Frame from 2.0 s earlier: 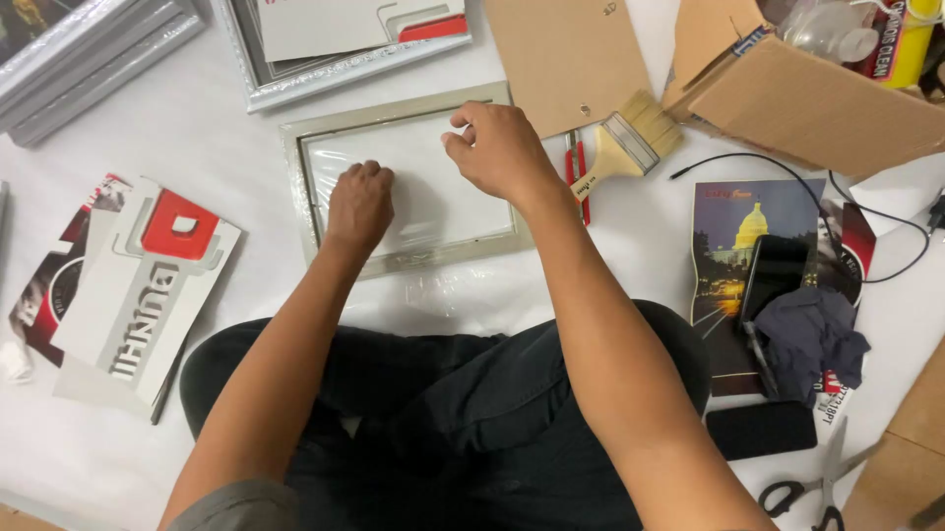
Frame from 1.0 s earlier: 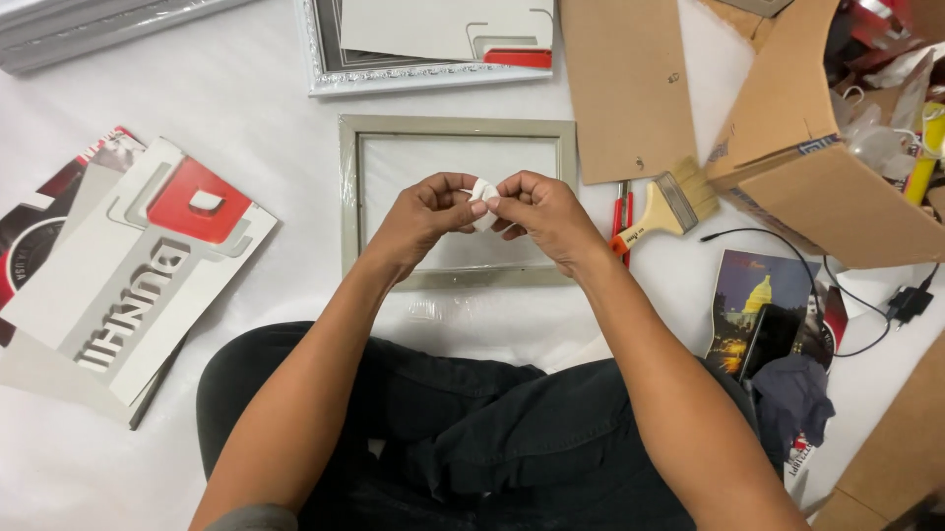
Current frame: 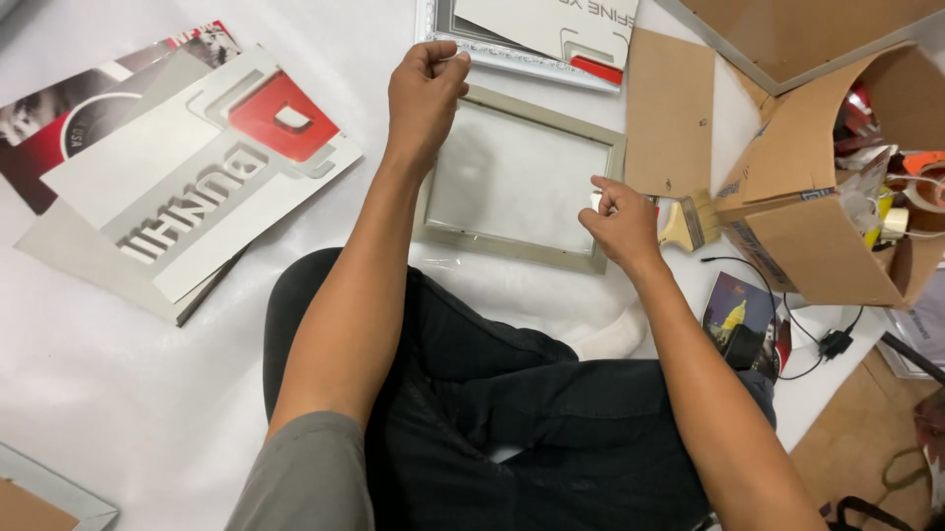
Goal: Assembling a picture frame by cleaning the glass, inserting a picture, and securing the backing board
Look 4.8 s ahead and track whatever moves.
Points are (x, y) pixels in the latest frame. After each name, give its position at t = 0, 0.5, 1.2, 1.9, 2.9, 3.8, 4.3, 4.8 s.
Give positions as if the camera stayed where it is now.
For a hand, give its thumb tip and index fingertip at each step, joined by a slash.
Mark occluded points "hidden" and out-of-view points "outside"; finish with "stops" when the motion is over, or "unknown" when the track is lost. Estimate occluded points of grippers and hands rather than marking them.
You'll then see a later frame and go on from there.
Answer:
white tissue wad: (598, 201) (524, 208) (513, 127) (495, 136) (463, 180) (446, 198) hidden hidden
left hand: (463, 60)/(459, 49) (447, 49)/(443, 44) (446, 39)/(445, 37) (441, 36)/(443, 32) (429, 33)/(430, 26) (426, 36)/(426, 32) (425, 35)/(424, 32) (460, 110)/(426, 79)
right hand: (591, 218)/(608, 228) (524, 226)/(524, 222) (521, 139)/(511, 132) (507, 146)/(497, 139) (480, 186)/(468, 182) (464, 206)/(450, 202) (470, 126)/(463, 128) (467, 175)/(456, 170)

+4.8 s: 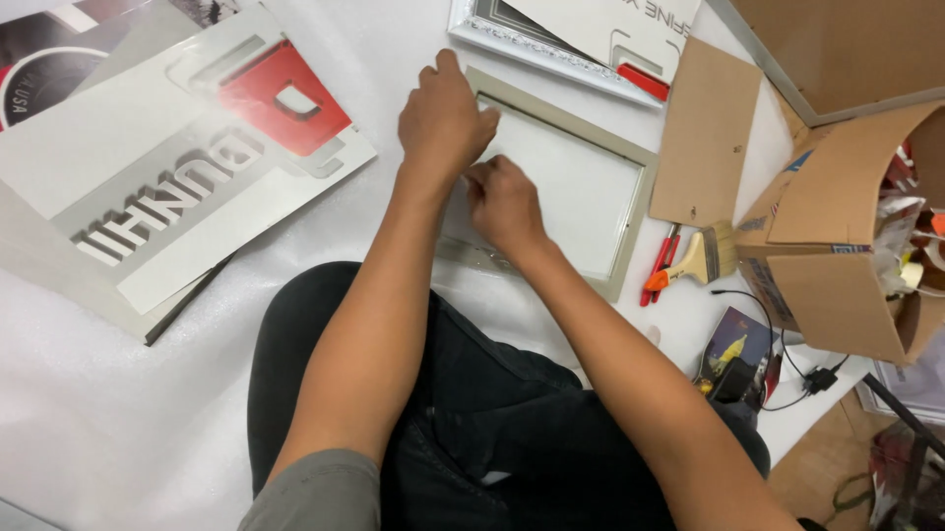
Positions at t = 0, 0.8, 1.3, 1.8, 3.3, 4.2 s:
white tissue wad: hidden (551, 236) (526, 208) (543, 196) (542, 147) (471, 182)
left hand: (485, 114)/(452, 70) (453, 153)/(444, 130) (448, 161)/(438, 130) (448, 163)/(438, 132) (443, 161)/(437, 131) (453, 162)/(443, 128)
right hand: (480, 186)/(468, 178) (552, 251)/(550, 248) (533, 226)/(531, 220) (546, 209)/(544, 204) (550, 163)/(550, 157) (491, 197)/(480, 194)

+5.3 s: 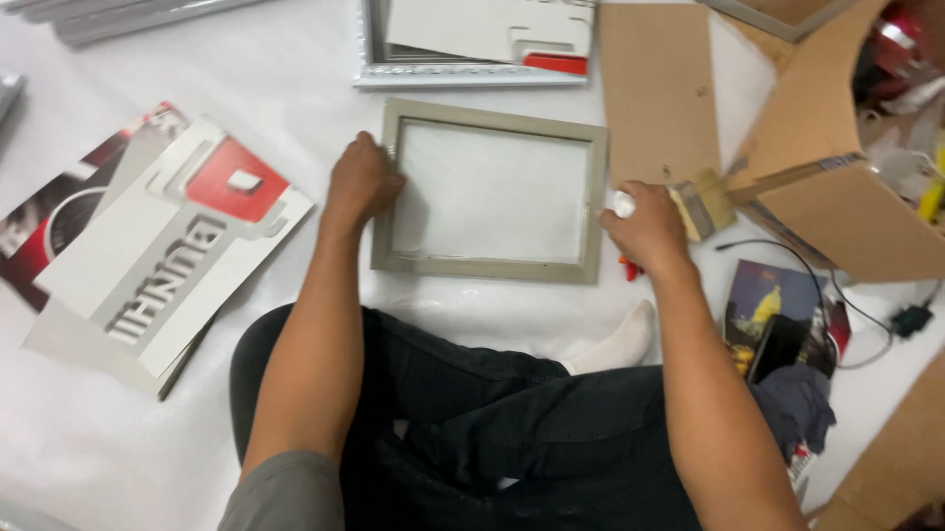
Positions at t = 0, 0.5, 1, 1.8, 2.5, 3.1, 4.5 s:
Capitol picture print with Lucky Strike ad on reverse: (768, 322) (768, 322) (768, 322) (793, 315) (803, 314) (661, 160) (491, 163)
left hand: (396, 184)/(371, 156) (425, 172)/(384, 140) (490, 221)/(464, 180) (476, 216)/(450, 179) (473, 209)/(447, 170) (438, 173)/(485, 184) (400, 141)/(393, 135)
right hand: (605, 219)/(621, 191) (715, 211)/(726, 197) (736, 343)/(742, 348) (734, 335)/(747, 340) (758, 335)/(807, 338) (706, 239)/(704, 224) (590, 169)/(596, 157)

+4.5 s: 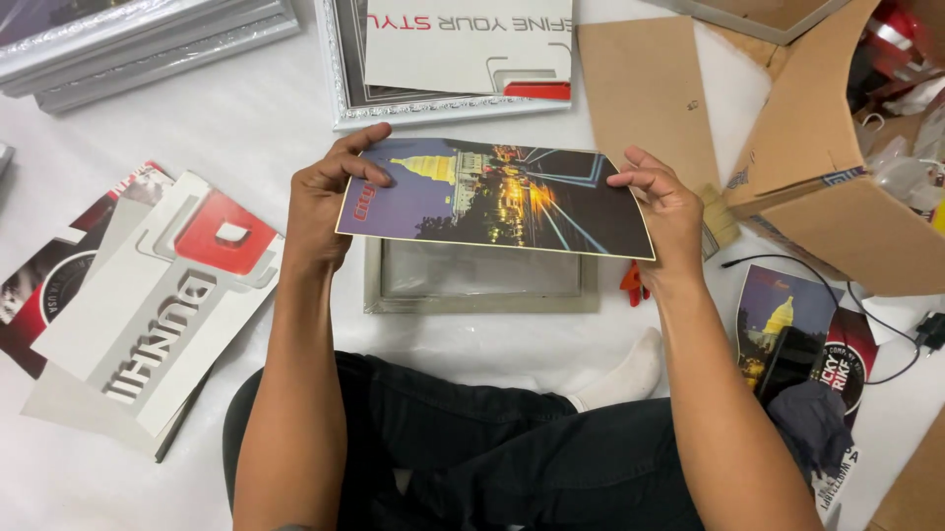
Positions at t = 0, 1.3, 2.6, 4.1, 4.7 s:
Capitol picture print with Lucky Strike ad on reverse: (495, 198) (473, 217) (472, 215) (474, 216) (472, 230)
left hand: (394, 182)/(385, 177) (388, 237)/(345, 214) (394, 229)/(332, 191) (453, 271)/(427, 235) (487, 362)/(481, 327)
right hand: (606, 192)/(612, 179) (564, 239)/(594, 229) (542, 255)/(602, 189) (541, 224)/(577, 176) (556, 248)/(575, 209)

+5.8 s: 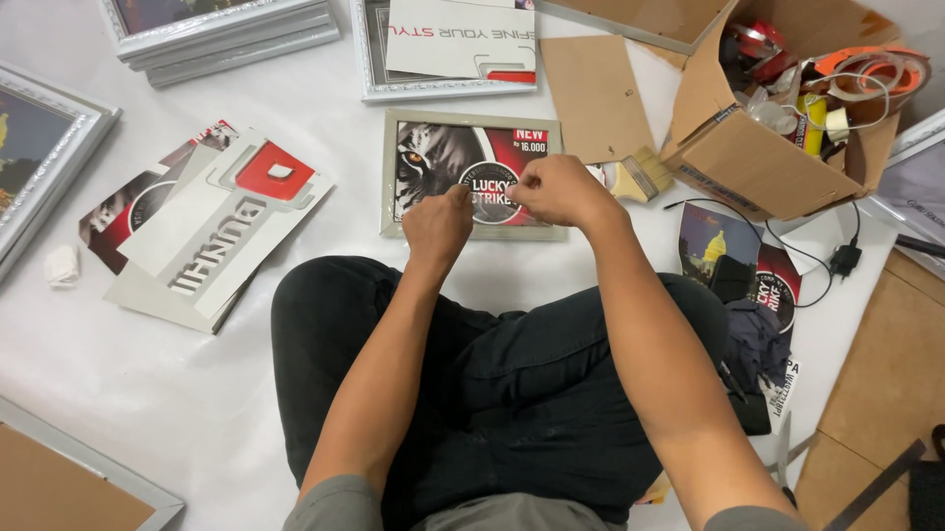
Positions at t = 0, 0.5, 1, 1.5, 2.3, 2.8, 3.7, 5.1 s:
grey-beige picture frame with glass: (474, 174) (474, 174) (474, 174) (474, 174) (474, 174) (474, 174) (474, 174) (451, 187)
Capitol picture print with Lucky Strike ad on reverse: (474, 174) (474, 174) (474, 174) (474, 174) (474, 174) (474, 174) (474, 174) (451, 184)
left hand: (464, 196)/(464, 195) (474, 161)/(477, 140) (486, 225)/(468, 199) (460, 186)/(426, 149) (418, 176)/(398, 159) (405, 205)/(389, 196) (401, 219)/(394, 206) (401, 184)/(361, 172)
right hand: (517, 198)/(524, 201) (476, 234)/(490, 231) (499, 193)/(500, 182) (485, 200)/(494, 173) (522, 190)/(521, 191) (514, 211)/(514, 215) (506, 218)/(509, 222) (518, 183)/(545, 165)

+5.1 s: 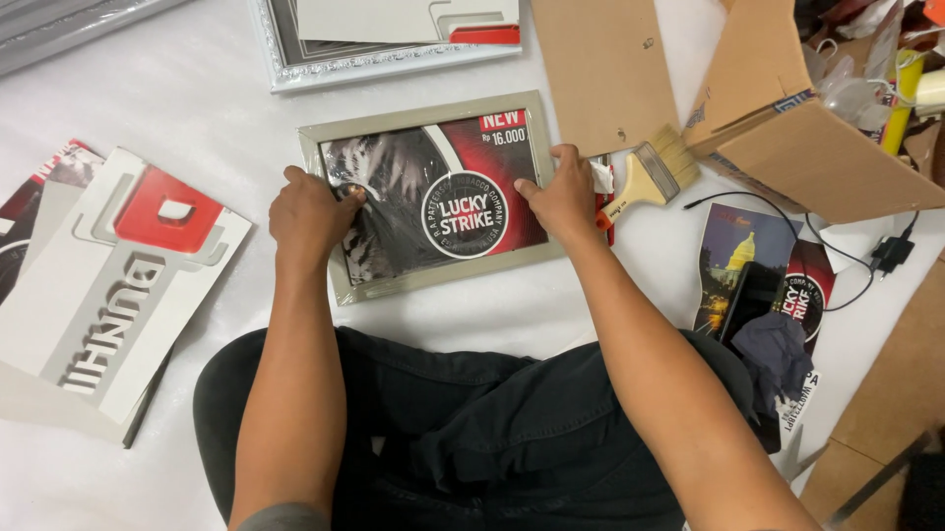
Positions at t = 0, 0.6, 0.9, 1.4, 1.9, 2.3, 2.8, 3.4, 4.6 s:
Capitol picture print with Lucky Strike ad on reverse: (433, 196) (432, 196) (434, 196) (438, 195) (434, 223) stops
brown backing board: (604, 68) (598, 62) (611, 51) (608, 46) (450, 182) (443, 380) (470, 384) (476, 377) (477, 413)
left hand: (365, 201)/(309, 190) (368, 198)/(310, 190) (374, 205)/(314, 188) (374, 205)/(313, 184) (165, 203)/(218, 152) (324, 286)/(302, 247) (356, 298)/(355, 280) (364, 299)/(358, 287) (359, 306)/(346, 294)
right hand: (520, 186)/(555, 156) (599, 132)/(598, 155) (610, 112)/(606, 130) (615, 104)/(620, 111) (592, 160)/(577, 144) (603, 259)/(584, 223) (592, 286)/(588, 267) (579, 288)/(584, 269) (570, 275)/(589, 281)

